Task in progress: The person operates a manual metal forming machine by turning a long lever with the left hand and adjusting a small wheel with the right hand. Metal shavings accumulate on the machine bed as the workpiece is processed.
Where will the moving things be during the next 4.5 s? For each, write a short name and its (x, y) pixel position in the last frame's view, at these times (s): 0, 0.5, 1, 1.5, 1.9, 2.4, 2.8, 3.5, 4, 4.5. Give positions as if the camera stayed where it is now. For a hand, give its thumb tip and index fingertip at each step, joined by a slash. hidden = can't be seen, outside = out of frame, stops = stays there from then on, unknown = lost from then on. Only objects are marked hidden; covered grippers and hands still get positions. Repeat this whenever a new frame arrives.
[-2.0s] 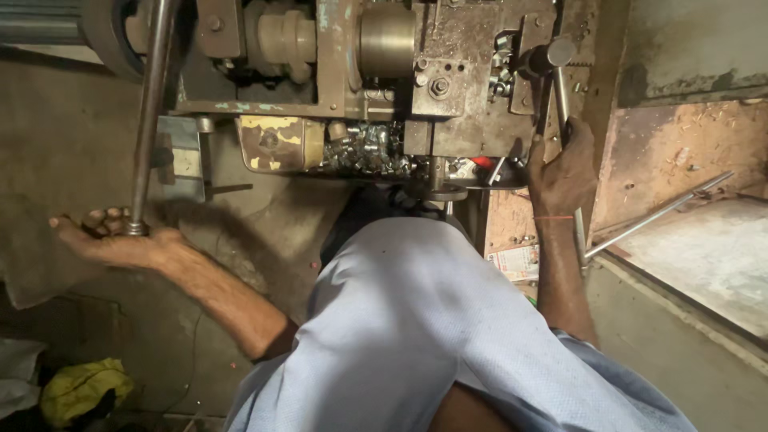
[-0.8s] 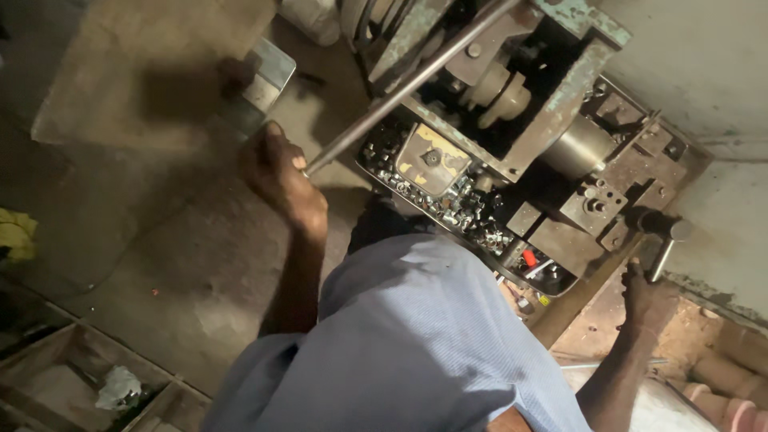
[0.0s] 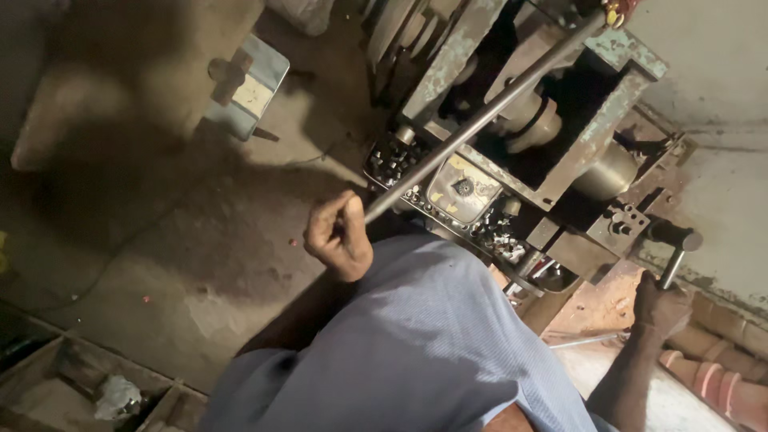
long steel lever: (482, 118) (490, 118) (454, 200) (457, 200) (457, 200) (457, 200) (457, 200) (457, 200) (490, 213) (428, 146)
small metal handwheel: (497, 287) (497, 287) (497, 287) (497, 287) (497, 287) (497, 287) (497, 287) (497, 287) (497, 287) (472, 303)
left hand: (354, 199)/(348, 195) (374, 203)/(368, 198) (242, 228)/(268, 159) (234, 230)/(261, 157) (222, 246)/(228, 184) (213, 250)/(268, 208) (209, 238)/(280, 224) (231, 244)/(287, 212) (326, 304)/(302, 299) (272, 246)/(209, 204)
right hand: (647, 271)/(657, 286) (656, 280)/(663, 303) (657, 291)/(652, 309) (646, 290)/(640, 302) (650, 288)/(643, 295) (659, 294)/(651, 303) (656, 296)/(654, 304) (640, 302)/(652, 306) (505, 324)/(522, 314) (454, 298)/(451, 291)

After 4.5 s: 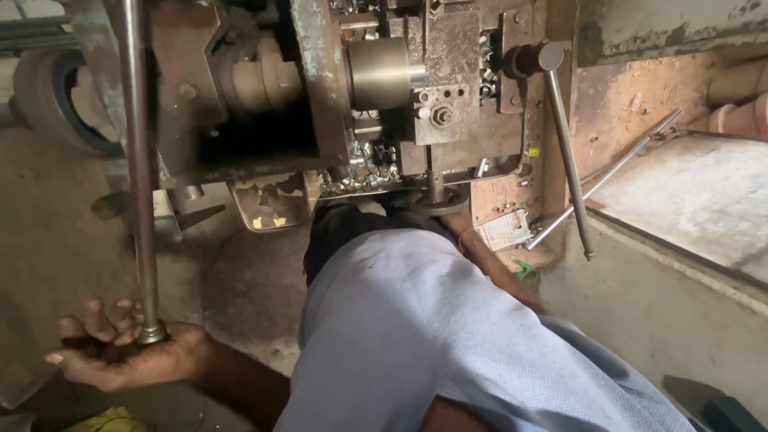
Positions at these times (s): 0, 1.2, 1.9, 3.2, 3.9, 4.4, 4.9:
long steel lever: (140, 162) (114, 169) (114, 169) (111, 170) (112, 170) (119, 163) (138, 168)
left hand: (102, 354)/(50, 352) outside/(7, 348) outside outside outside (48, 343)/outside (64, 379)/(55, 353)
right hand: (426, 205)/(423, 198) (401, 220)/(407, 228) (434, 238)/(430, 248) (493, 206)/(469, 222) (496, 203)/(469, 226) (463, 221)/(457, 220) (444, 215)/(446, 208)

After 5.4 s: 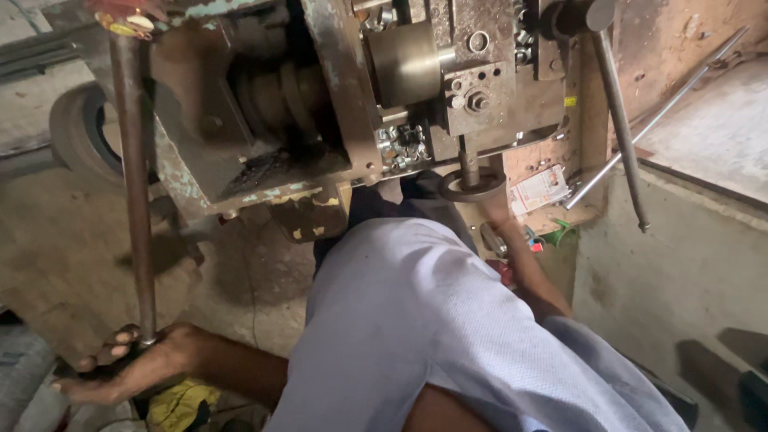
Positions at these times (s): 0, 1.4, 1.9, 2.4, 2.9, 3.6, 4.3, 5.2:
left hand: (90, 396)/(73, 377) (155, 355)/(79, 389) (75, 383)/(77, 375) (61, 387)/(89, 359) (62, 383)/(97, 356) (64, 385)/(88, 356) (65, 385)/(91, 363) (60, 384)/(96, 359)
right hand: (465, 190)/(461, 182) (494, 194)/(482, 204) (447, 190)/(449, 184) (448, 202)/(450, 210) (522, 168)/(498, 194) (486, 180)/(483, 177) (448, 205)/(444, 203) (522, 167)/(500, 199)

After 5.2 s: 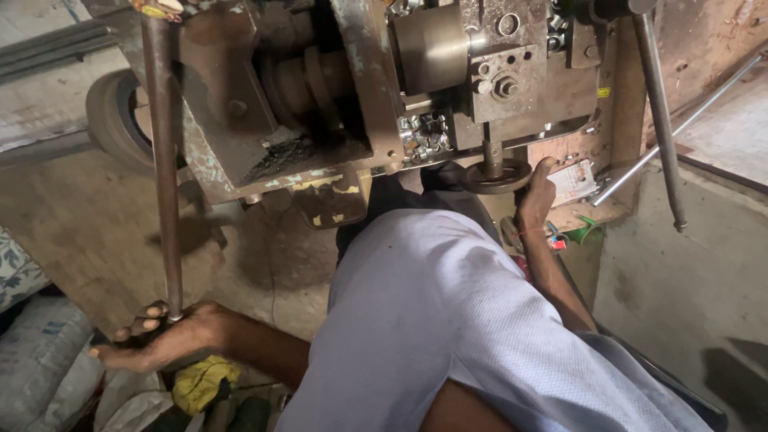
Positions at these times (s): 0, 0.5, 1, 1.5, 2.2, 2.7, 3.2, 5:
small metal handwheel: (496, 175) (496, 173) (495, 177) (495, 176) (496, 176) (496, 174) (497, 174) (478, 169)
left hand: (93, 355)/(126, 334) (92, 352)/(121, 329) (129, 362)/(128, 335) (91, 361)/(121, 339) (90, 354)/(123, 334) (89, 352)/(121, 331) (157, 326)/(131, 345) unknown
right hand: (550, 159)/(525, 191) (471, 179)/(480, 174) (486, 183)/(491, 177) (493, 181)/(484, 177) (552, 158)/(525, 189) (482, 175)/(487, 174) (492, 182)/(491, 176) (495, 191)/(493, 191)

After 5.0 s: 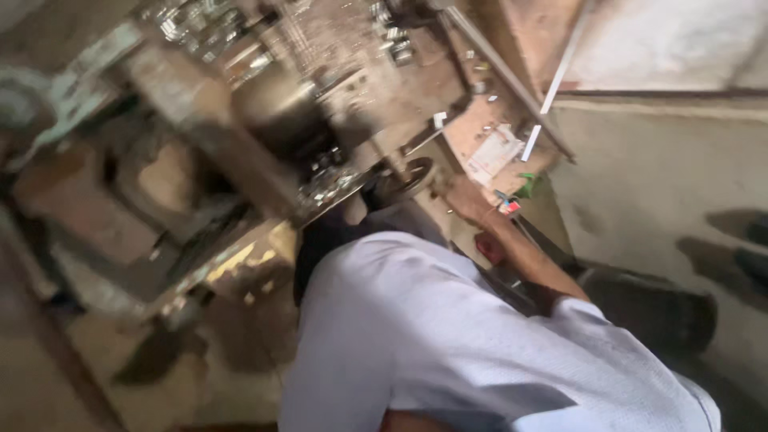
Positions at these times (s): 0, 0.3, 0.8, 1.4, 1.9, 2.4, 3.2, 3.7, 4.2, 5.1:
long steel lever: hidden hidden hidden (63, 309) (83, 311) (92, 310) (79, 314) (79, 310) (69, 315) (65, 319)
right hand: (426, 194)/(426, 194) (401, 194)/(407, 176) (420, 196)/(427, 194) (445, 151)/(432, 177) (393, 198)/(405, 199) (395, 213)/(401, 206) (397, 214)/(399, 215) (449, 157)/(438, 186) (378, 210)/(386, 200) (406, 205)/(394, 205)

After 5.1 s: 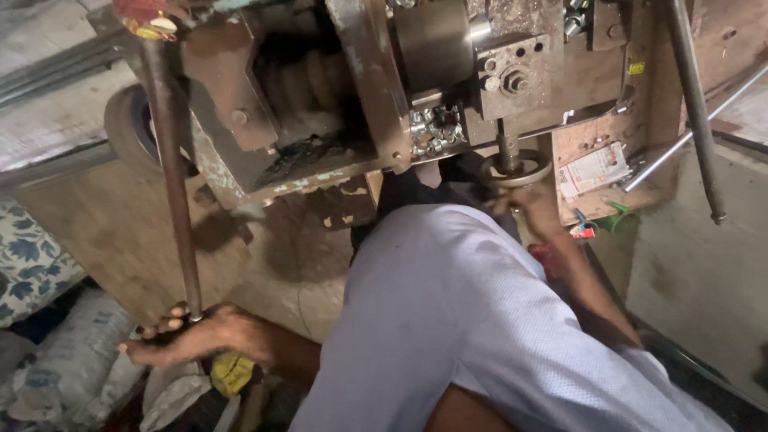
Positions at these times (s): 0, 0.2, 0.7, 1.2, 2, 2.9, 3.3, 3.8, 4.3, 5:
right hand: (511, 187)/(494, 183) (489, 179)/(496, 172) (570, 152)/(537, 162) (481, 190)/(491, 179) (485, 177)/(484, 177) (573, 148)/(538, 172) (489, 187)/(484, 184) (477, 189)/(476, 185) (524, 187)/(513, 189) (570, 147)/(536, 174)

